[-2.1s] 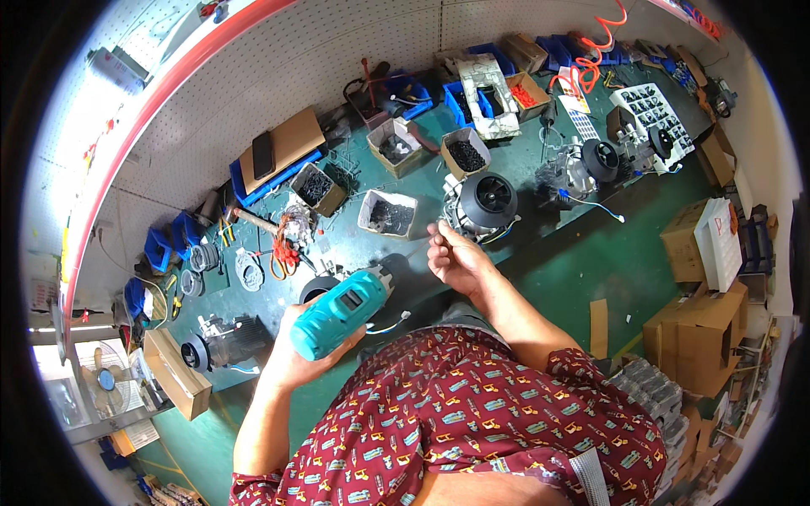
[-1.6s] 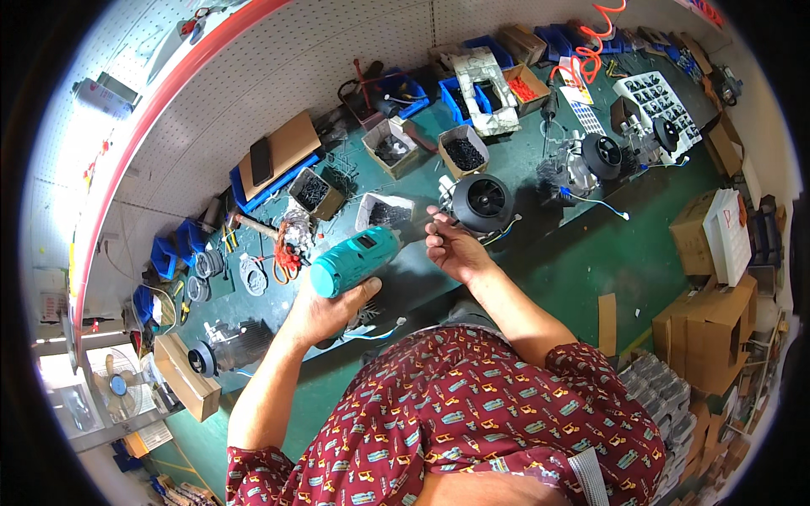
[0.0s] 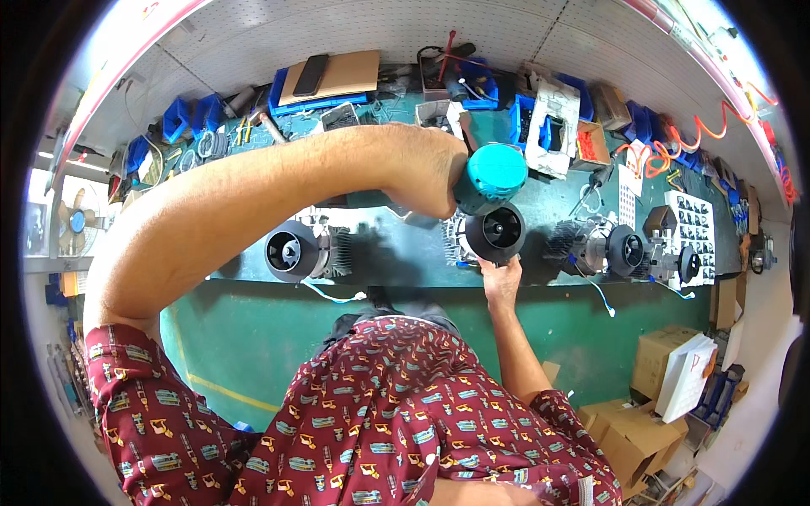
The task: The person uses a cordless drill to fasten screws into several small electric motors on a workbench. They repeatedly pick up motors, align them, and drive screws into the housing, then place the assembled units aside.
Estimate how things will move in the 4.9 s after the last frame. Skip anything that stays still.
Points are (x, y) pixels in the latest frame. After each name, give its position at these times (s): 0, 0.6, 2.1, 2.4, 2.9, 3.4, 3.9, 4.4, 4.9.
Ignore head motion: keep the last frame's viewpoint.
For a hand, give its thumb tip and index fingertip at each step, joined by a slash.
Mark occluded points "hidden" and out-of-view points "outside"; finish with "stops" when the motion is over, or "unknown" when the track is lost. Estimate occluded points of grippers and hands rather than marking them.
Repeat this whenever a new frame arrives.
teal cordless drill: (491, 177) (280, 193) (192, 247) (217, 205) (242, 187) (256, 195) (252, 200) (211, 181) (153, 270)
left hand: (442, 214)/(447, 189) (291, 245)/(304, 199) (200, 279)/(206, 250) (216, 246)/(226, 209) (233, 226)/(249, 196) (245, 230)/(258, 204) (245, 235)/(255, 208) (217, 225)/(225, 189) (164, 299)/(170, 279)
right hand: (478, 254)/(492, 241) (482, 283)/(482, 272) (353, 251)/(346, 241) (343, 228)/(337, 223) (338, 232)/(325, 217) (327, 248)/(330, 220) (324, 250)/(327, 221) (367, 229)/(368, 216) (345, 294)/(348, 290)

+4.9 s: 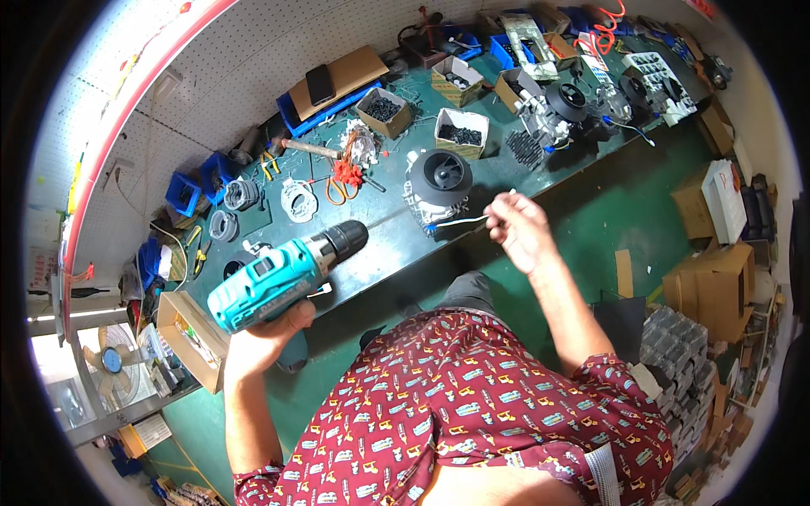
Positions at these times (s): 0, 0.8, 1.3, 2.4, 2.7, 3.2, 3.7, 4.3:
teal cordless drill: (276, 281) (292, 306) (306, 297) (393, 174) (404, 174) (410, 182) (403, 166) (412, 176)
left hand: (310, 309)/(303, 283) (316, 337)/(314, 318) (329, 318)/(325, 299) (381, 224)/(397, 188) (387, 223)/(398, 187) (383, 225)/(395, 193) (393, 215)/(389, 197) (419, 235)/(403, 224)
right hand: (497, 203)/(496, 199) (441, 257)/(432, 264) (418, 229)/(408, 231) (456, 213)/(465, 194) (424, 229)/(465, 189) (423, 225)/(462, 187) stops

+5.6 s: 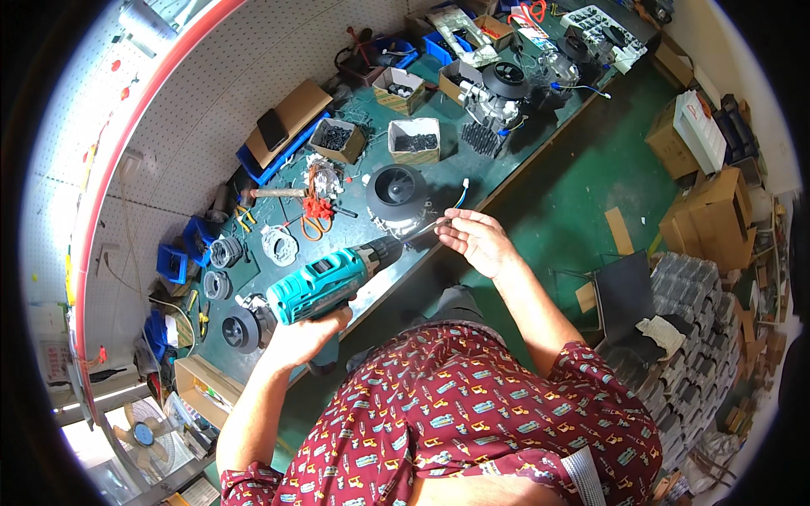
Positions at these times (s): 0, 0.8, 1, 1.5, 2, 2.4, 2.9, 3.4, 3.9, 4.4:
teal cordless drill: (324, 283) (390, 158) (406, 156) (417, 147) (416, 147) (420, 140) (249, 272) (300, 333) (312, 345) (314, 337)
left hand: (345, 314)/(350, 298) (392, 207)/(391, 179) (396, 198)/(388, 180) (401, 194)/(405, 168) (396, 193)/(409, 166) (404, 190)/(401, 167) (289, 283)/(284, 268) (327, 340)/(322, 332) (339, 342)/(330, 338) (343, 330)/(334, 326)
right hand: (458, 219)/(448, 213) (441, 204)/(430, 198) (440, 207)/(425, 200) (419, 215)/(428, 187) (402, 231)/(413, 194) (403, 230)/(413, 197) (412, 228)/(410, 192) (441, 154)/(440, 145) (345, 144)/(344, 145) (332, 138)/(332, 132)

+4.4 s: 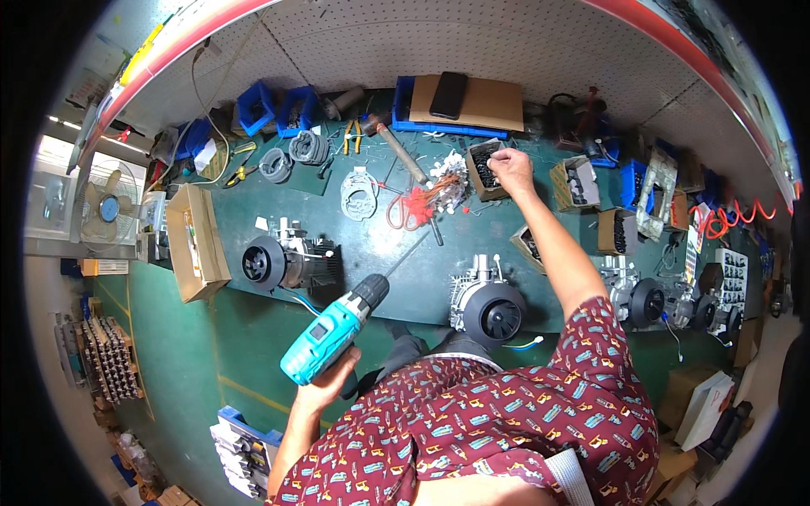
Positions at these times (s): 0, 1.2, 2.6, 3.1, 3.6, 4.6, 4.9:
teal cordless drill: (328, 336) (339, 296) (449, 288) (493, 280) (441, 284) (350, 352) (336, 348)
left hand: (356, 355)/(351, 343) (362, 319)/(360, 301) (401, 313)/(387, 289) (423, 304)/(424, 285) (394, 314)/(393, 287) (372, 369)/(363, 359) (358, 371)/(348, 358)
right hand: (490, 163)/(494, 156) (494, 206)/(490, 203) (471, 243)/(466, 228) (475, 259)/(469, 258) (466, 250)/(465, 254) (494, 182)/(492, 169) (487, 155)/(487, 151)

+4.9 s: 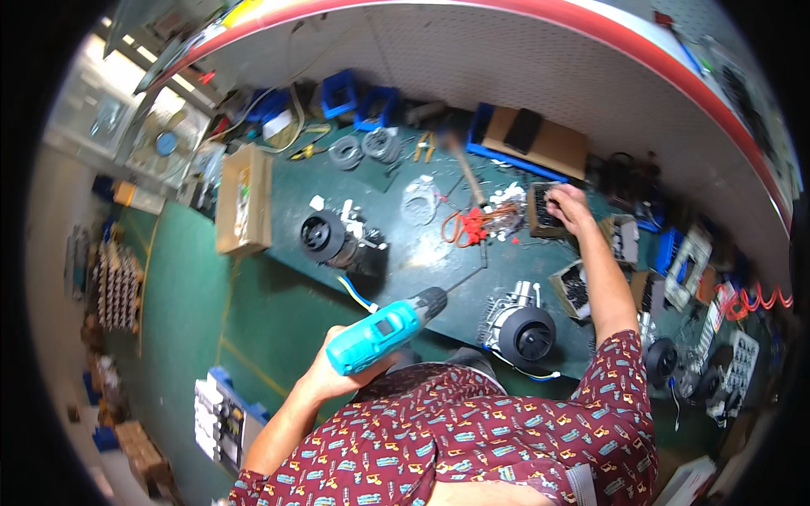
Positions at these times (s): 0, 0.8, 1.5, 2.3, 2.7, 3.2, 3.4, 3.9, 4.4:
teal cordless drill: (380, 334) (262, 299) (268, 277) (259, 203) (287, 185) (297, 192) (296, 192) (298, 197) (251, 192)
handful of small black screws: hidden (433, 262) (415, 244) hidden hidden hidden hidden hidden (408, 253)
left hand: (395, 360)/(389, 346) (279, 325)/(281, 306) (286, 301)/(288, 282) (259, 240)/(276, 213) (278, 218)/(296, 190) (284, 221)/(302, 194) (283, 220)/(299, 197) (291, 230)/(306, 203) (253, 229)/(264, 202)
right hand: (548, 195)/(548, 191) (435, 237)/(433, 235) (415, 226)/(415, 220) (379, 236)/(372, 225) (370, 241)/(362, 223) (361, 250)/(368, 225) (360, 249)/(366, 225) (361, 247)/(364, 227) (410, 249)/(406, 236)

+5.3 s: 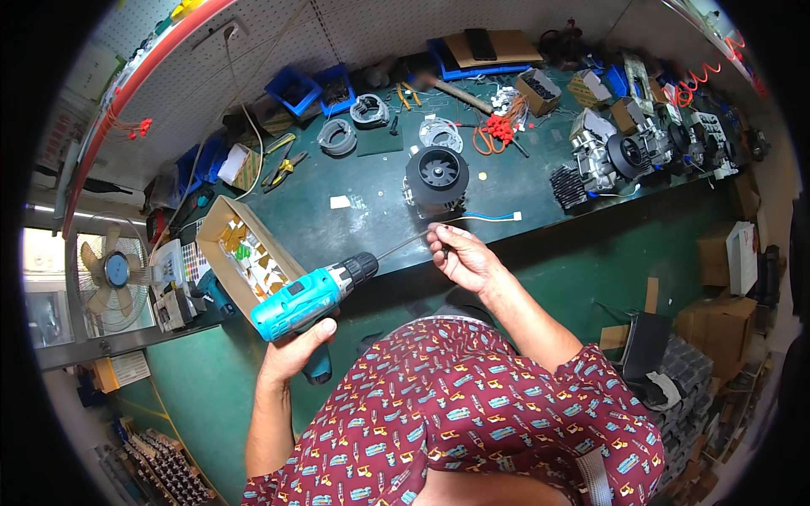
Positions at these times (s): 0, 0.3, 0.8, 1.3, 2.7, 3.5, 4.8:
teal cordless drill: (304, 300) (308, 306) (317, 293) (341, 229) (392, 169) (358, 238) (404, 163)
handful of small black screws: (444, 250) hidden hidden hidden hidden (495, 195) hidden
left hand: (333, 324)/(328, 305) (335, 329)/(328, 306) (338, 314)/(334, 293) (357, 266)/(363, 228) (382, 229)/(396, 190) (393, 266)/(386, 253) (416, 208)/(430, 167)
right hand: (442, 226)/(433, 228) (429, 229)/(423, 235) (417, 226)/(406, 225) (451, 229)/(460, 209) (464, 195)/(471, 173) (494, 176)/(492, 170) (476, 185)/(476, 191)

